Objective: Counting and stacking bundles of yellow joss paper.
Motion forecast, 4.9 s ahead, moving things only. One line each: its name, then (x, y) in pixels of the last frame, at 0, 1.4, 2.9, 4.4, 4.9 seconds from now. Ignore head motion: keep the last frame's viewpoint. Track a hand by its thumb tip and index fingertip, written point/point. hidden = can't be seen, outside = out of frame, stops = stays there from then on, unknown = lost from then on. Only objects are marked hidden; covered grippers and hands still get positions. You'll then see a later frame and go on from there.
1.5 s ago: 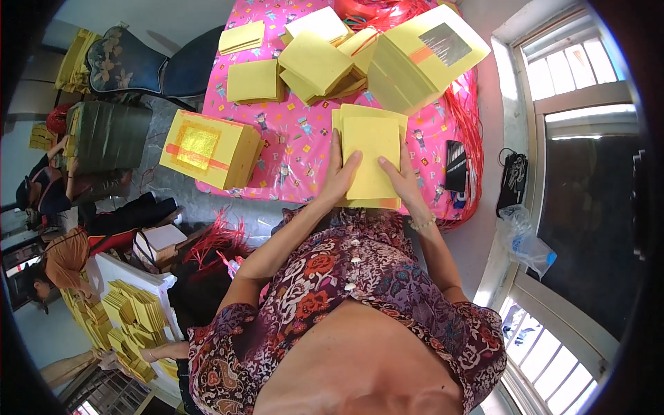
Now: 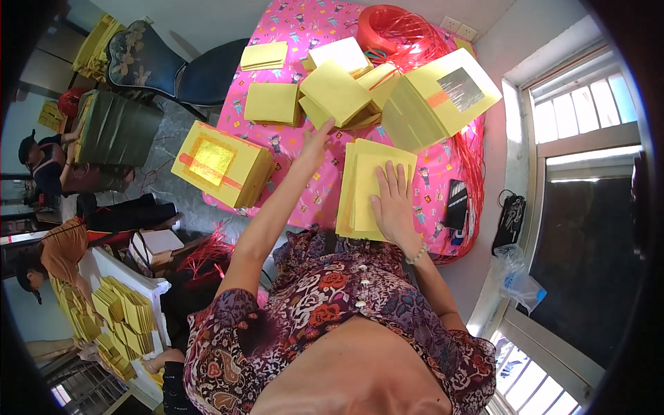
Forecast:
bundle of yellow joss paper: (335, 92) (336, 86) (385, 157) (398, 163) (399, 168)
left hand: (334, 120)/(326, 122) (338, 95)/(333, 104) (358, 175)/(366, 169) (358, 183)/(365, 173) (365, 228)/(356, 174)
right hand: (376, 197)/(382, 168) (370, 200)/(378, 171) (366, 200)/(371, 179) (421, 164)/(409, 163) (425, 174)/(409, 170)

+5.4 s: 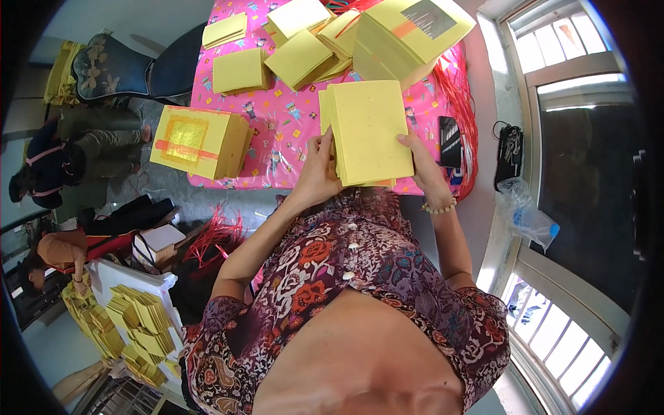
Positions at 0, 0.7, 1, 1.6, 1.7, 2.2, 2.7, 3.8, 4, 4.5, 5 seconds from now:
left hand: (353, 177)/(333, 122) (341, 121)/(329, 94) (327, 113)/(349, 111) (321, 110)/(326, 94) (326, 112)/(323, 93) (335, 116)/(330, 96) (336, 118)/(333, 101) (328, 115)/(342, 111) (329, 111)/(350, 112) (328, 107)/(348, 107) (318, 109)/(336, 103)
right hand: (398, 133)/(388, 124) (413, 129)/(390, 121) (403, 135)/(391, 118) (408, 112)/(390, 104) (407, 113)/(387, 105) (414, 118)/(389, 114) (398, 126)/(392, 111) (398, 113)/(379, 110) (407, 118)/(384, 111) (406, 114)/(389, 101) (407, 124)/(393, 106)

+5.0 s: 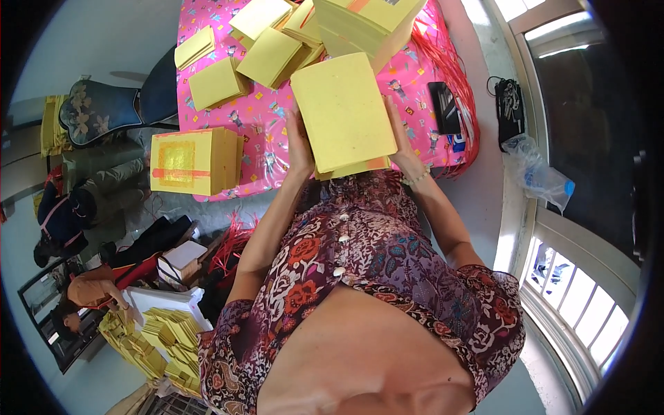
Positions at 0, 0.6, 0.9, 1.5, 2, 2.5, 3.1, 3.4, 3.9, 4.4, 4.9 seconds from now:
bundle of yellow joss paper: (343, 112) (359, 115) (366, 116) (353, 112) (348, 106) (346, 102) (350, 106) (350, 104) (356, 106) (360, 102) (355, 107)
left hand: (291, 107)/(311, 95) (312, 113)/(308, 94) (319, 114)/(313, 93) (286, 59)/(315, 53) (301, 50)/(328, 59) (299, 38)/(326, 54) (320, 47)/(336, 59) (315, 44)/(335, 58) (291, 108)/(293, 88) (323, 129)/(319, 115) (303, 115)/(318, 94)
right hand: (385, 102)/(369, 86) (381, 111)/(373, 95) (388, 113)/(379, 99) (413, 135)/(424, 109) (337, 165)/(408, 128) (363, 176)/(382, 161) (348, 169)/(348, 168) (350, 168)/(349, 166) (406, 113)/(397, 99) (388, 117)/(381, 103) (400, 95)/(377, 87)

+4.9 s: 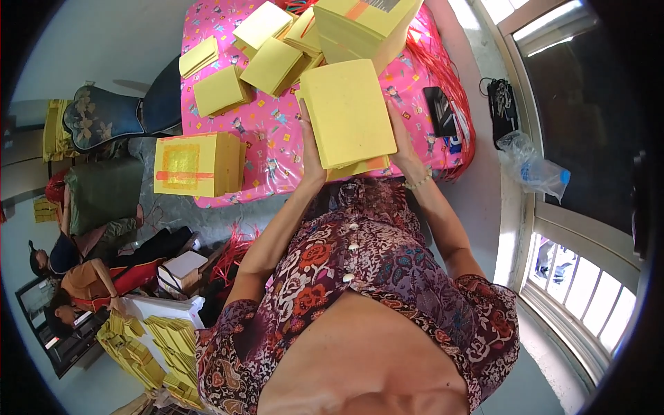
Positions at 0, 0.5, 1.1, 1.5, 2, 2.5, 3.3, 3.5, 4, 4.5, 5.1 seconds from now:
left hand: (300, 120)/(313, 101) (296, 102)/(308, 89) (307, 101)/(316, 93) (305, 97)/(313, 84) (309, 98)/(316, 90) (308, 114)/(308, 99) (320, 132)/(319, 118) (327, 135)/(321, 121) (301, 100)/(315, 87) (301, 106)/(313, 96) (281, 112)/(280, 99)
right hand: (391, 100)/(369, 94) (378, 87)/(360, 82) (379, 87)/(358, 86) (384, 91)/(359, 91) (386, 89)/(361, 87) unknown

